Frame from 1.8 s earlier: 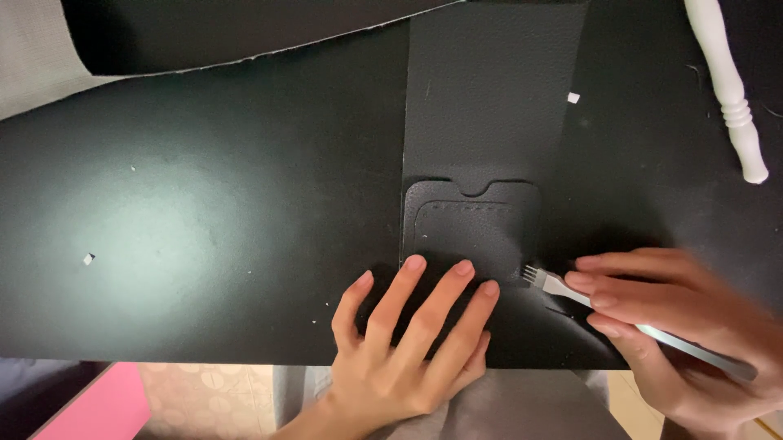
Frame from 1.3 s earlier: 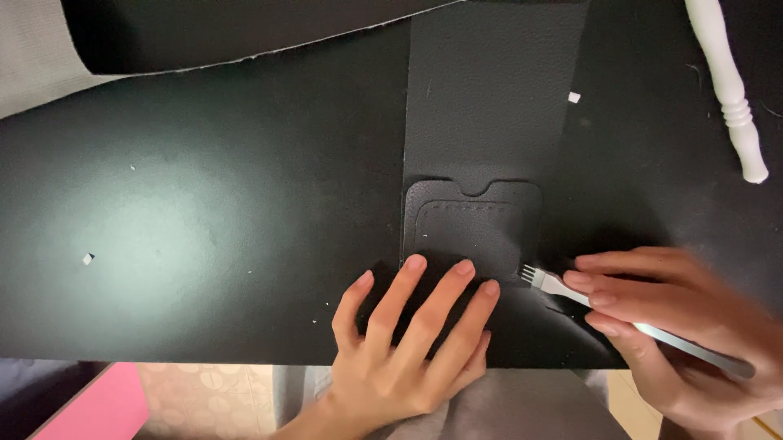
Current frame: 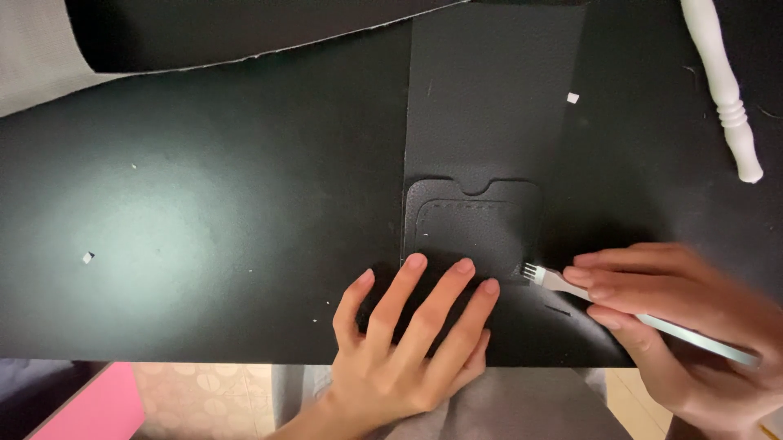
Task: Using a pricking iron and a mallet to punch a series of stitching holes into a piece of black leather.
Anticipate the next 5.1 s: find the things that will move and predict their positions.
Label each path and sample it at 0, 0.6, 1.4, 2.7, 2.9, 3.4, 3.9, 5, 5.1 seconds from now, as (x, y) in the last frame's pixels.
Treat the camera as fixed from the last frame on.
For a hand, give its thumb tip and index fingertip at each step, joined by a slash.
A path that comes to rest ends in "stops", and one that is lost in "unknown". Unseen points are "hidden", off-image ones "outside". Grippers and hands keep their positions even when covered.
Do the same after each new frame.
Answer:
metal pricking iron: (637, 315) (639, 311) (640, 313) (601, 333) (596, 349) (559, 339) (590, 357) (629, 309) (632, 309)
left hand: (479, 326)/(492, 287) (480, 325)/(493, 287) (482, 326)/(492, 286) (481, 344)/(496, 346) (554, 369)/(544, 331) (566, 323)/(573, 317) (552, 320)/(569, 307) (348, 282)/(377, 279) (366, 315)/(395, 301)
right hand: (593, 300)/(588, 296) (597, 301)/(588, 296) (595, 300)/(589, 297) (539, 291)/(552, 279) (554, 308)/(550, 300) (582, 271)/(600, 251) (554, 330)/(579, 318) (575, 292)/(585, 289) (584, 295)/(594, 288)

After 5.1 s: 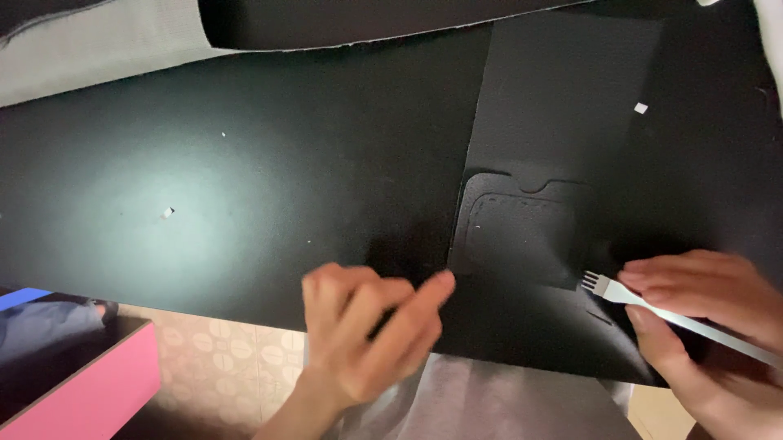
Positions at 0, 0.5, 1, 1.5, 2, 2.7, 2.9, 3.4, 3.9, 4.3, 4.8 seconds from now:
metal pricking iron: (683, 323) (705, 328) (691, 331) (689, 334) stops
left hand: (419, 291)/(447, 282) (528, 352)/(542, 339) (535, 348)/(521, 318) (526, 333)/(533, 319) (526, 325)/(532, 321) (531, 327)/(535, 320) (530, 327)/(533, 320) (529, 325)/(533, 320) stops
right hand: (632, 305)/(643, 298) (656, 311)/(664, 300) (621, 310)/(629, 303) (628, 312)/(625, 306) (633, 318)/(622, 307) (632, 313)/(617, 308) (635, 315)/(615, 306) (629, 309)/(620, 308) (625, 316)/(619, 299) stops

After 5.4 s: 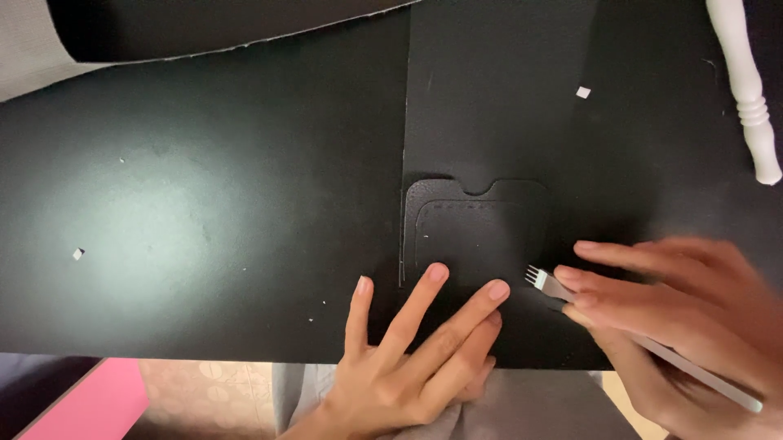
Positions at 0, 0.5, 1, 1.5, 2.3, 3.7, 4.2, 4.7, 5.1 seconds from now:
metal pricking iron: (640, 340) (633, 344) (633, 340) (604, 326) (558, 244) (535, 228) (521, 245) (535, 260) (560, 337)
black leather strip with card pockets: (487, 142) (487, 142) (487, 142) (566, 146) (605, 164) (605, 164) (605, 164) (605, 164) (618, 155)
left hand: (481, 342)/(491, 322) (487, 351)/(490, 320) (484, 349)/(489, 322) (495, 341)/(466, 293) (492, 342)/(497, 285) (493, 347)/(500, 282) (492, 349)/(500, 282) (574, 329)/(564, 304) (583, 339)/(597, 337)
right hand: (577, 304)/(575, 300) (587, 307)/(557, 306) (583, 313)/(565, 311) (564, 316)/(543, 290) (519, 271)/(524, 266) (521, 237)/(550, 263) (514, 250)/(527, 270) (535, 263)/(538, 263) (561, 260)/(557, 235)

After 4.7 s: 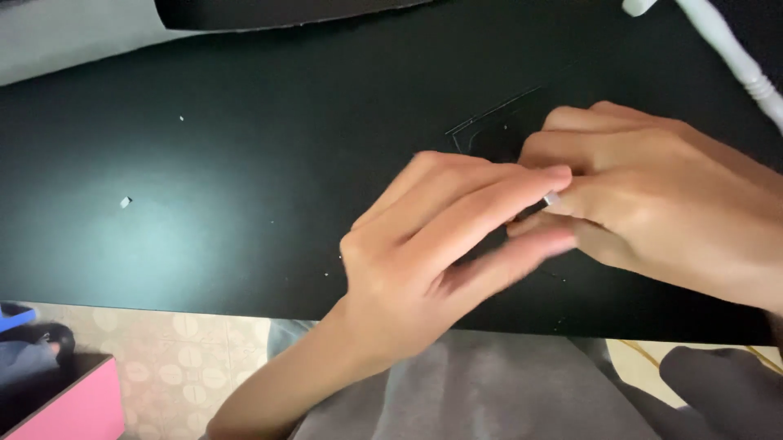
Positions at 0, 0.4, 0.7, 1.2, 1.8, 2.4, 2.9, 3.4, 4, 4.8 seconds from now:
metal pricking iron: (530, 210) (549, 218) (521, 194) (510, 192) (502, 197) (488, 189) (485, 197) (482, 196) (483, 193) (487, 204)
white mallet: (724, 46) (724, 46) (724, 46) (724, 46) (772, 41) (664, 219) (623, 212) (641, 220) (670, 233) (682, 149)
black leather strip with card pockets: (587, 132) (596, 118) (581, 117) (581, 126) stops
left hand: (560, 224)/(551, 186) (567, 224)/(576, 204) (533, 191)/(549, 180) (514, 191)/(524, 183) (501, 201)/(509, 199) (493, 198)/(486, 198) (494, 206)/(489, 205) (485, 199)/(482, 201) (484, 195)/(481, 198) (490, 208)/(485, 207)
right hand: (530, 212)/(533, 214) (552, 207)/(548, 182) (512, 180)/(528, 190) (600, 122)/(610, 92) outside (691, 293)/(691, 252) (681, 295)/(692, 281) outside (742, 338)/(711, 323) (697, 232)/(689, 227)

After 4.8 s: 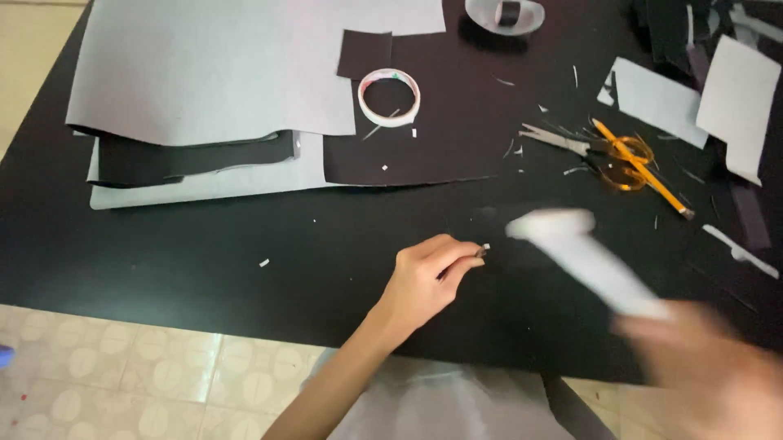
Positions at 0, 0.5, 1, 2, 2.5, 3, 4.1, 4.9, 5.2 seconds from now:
metal pricking iron: (478, 253) (480, 251) (477, 251) (484, 248) (481, 255) (482, 254) (478, 243) (481, 231) (495, 222)
white mallet: (606, 276) (619, 275) (684, 250) (758, 226) (725, 264) (644, 265) (535, 201) stops
left hand: (480, 255)/(477, 254) (480, 253)/(480, 251) (476, 257)/(476, 255) (479, 254)/(480, 253) (477, 254)/(479, 252) (477, 253)/(480, 251) (472, 251)/(474, 244) (456, 283)/(459, 265) (452, 286)/(459, 267)
right hand: (638, 337)/(633, 334) (624, 400)/(618, 375) (689, 314)/(664, 327) (688, 366)/(684, 352) (676, 360)/(667, 353) (639, 327)/(628, 321) (471, 241)/(474, 238) (466, 248)/(475, 247) (476, 241)/(479, 240)

